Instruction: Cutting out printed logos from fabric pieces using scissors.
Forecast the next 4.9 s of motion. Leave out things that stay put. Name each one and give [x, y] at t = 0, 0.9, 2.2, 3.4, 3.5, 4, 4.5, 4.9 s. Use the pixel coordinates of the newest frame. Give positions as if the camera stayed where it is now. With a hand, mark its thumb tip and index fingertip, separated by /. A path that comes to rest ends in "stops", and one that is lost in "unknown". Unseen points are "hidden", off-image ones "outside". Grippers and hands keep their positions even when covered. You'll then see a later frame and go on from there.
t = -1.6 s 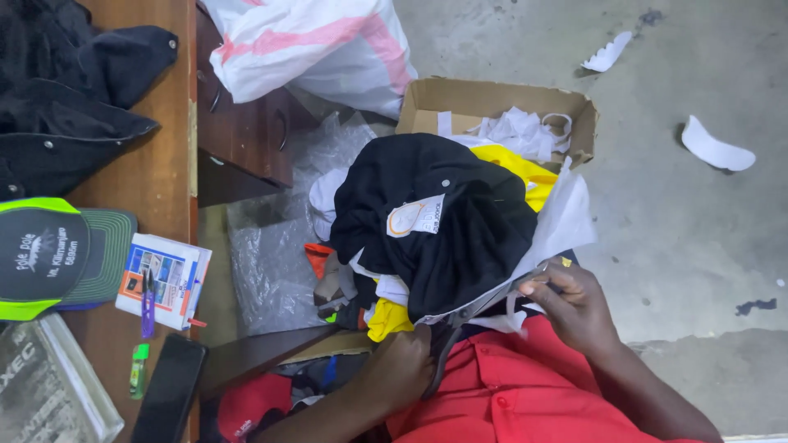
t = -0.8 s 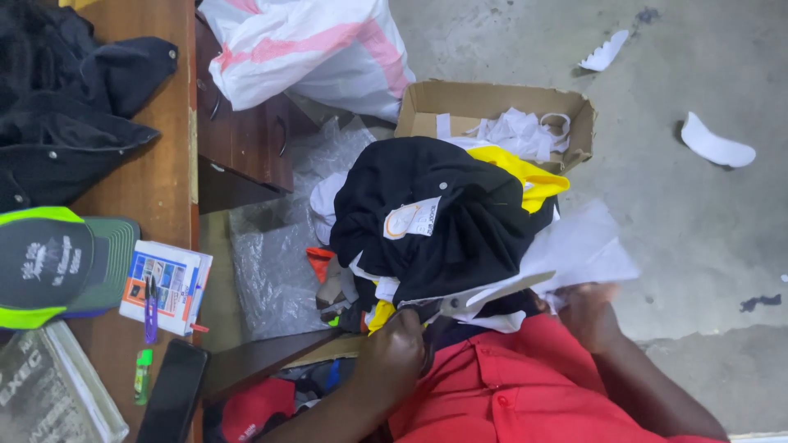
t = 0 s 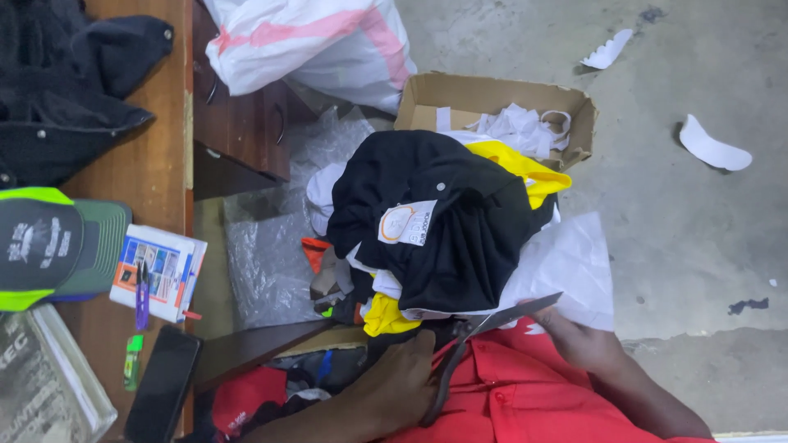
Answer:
large black-handled scissors: [465, 331] [459, 322] [340, 196] [414, 66] [369, 141] [369, 237] [403, 182] [430, 63]
black garment with white logo backing: [437, 224] [434, 224] [460, 184] [448, 195] [450, 195] [436, 210] [456, 206] [450, 196]
white backing offcut: [569, 271] [547, 305] [507, 112] hidden hidden hidden hidden hidden
left hand: [443, 381]/[430, 374] [427, 371]/[425, 356] [395, 232]/[393, 228] [428, 116]/[401, 105] [411, 144]/[394, 148] [415, 243]/[404, 233] [434, 205]/[432, 190] [429, 132]/[428, 112]
right hand: [536, 302]/[530, 280] [502, 328]/[486, 304] [510, 81]/[508, 80] [533, 227]/[518, 219] [543, 257]/[527, 246] [530, 278]/[511, 277] [561, 284]/[529, 275] [502, 272]/[493, 275]

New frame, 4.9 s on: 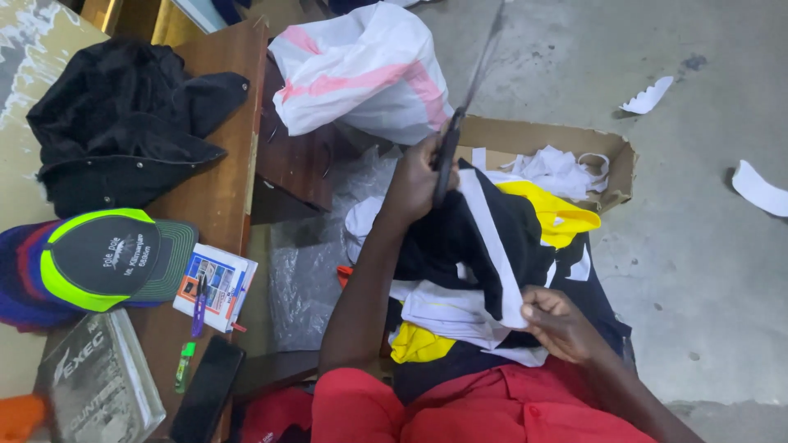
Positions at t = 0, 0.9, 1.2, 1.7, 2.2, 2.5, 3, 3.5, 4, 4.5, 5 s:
large black-handled scissors: [458, 119] [450, 352] [458, 356] [458, 340] [457, 334] [449, 326] [451, 342] [454, 352] [457, 342] [466, 335] [466, 324]
black garment with white logo backing: [474, 234] [437, 225] [435, 229] [427, 234] [433, 235] [434, 231] [434, 231] [433, 235] [428, 239] stops
left hand: [456, 177]/[455, 160] [454, 397]/[456, 384] [459, 402]/[456, 394] [469, 380]/[465, 381] [470, 366]/[465, 371] [431, 360]/[430, 350] [437, 381]/[430, 369] [450, 397]/[439, 396] [460, 383]/[454, 380] [469, 367]/[469, 352] [465, 359]/[458, 347]
right hand: [523, 309]/[515, 312] [490, 269]/[483, 273] [493, 281]/[486, 281] [478, 308]/[473, 309] [482, 315]/[482, 322] [503, 271]/[493, 275] [489, 273]/[484, 275] [491, 274]/[487, 276] [486, 296]/[479, 298] [484, 309]/[476, 307] [476, 319]/[476, 334]

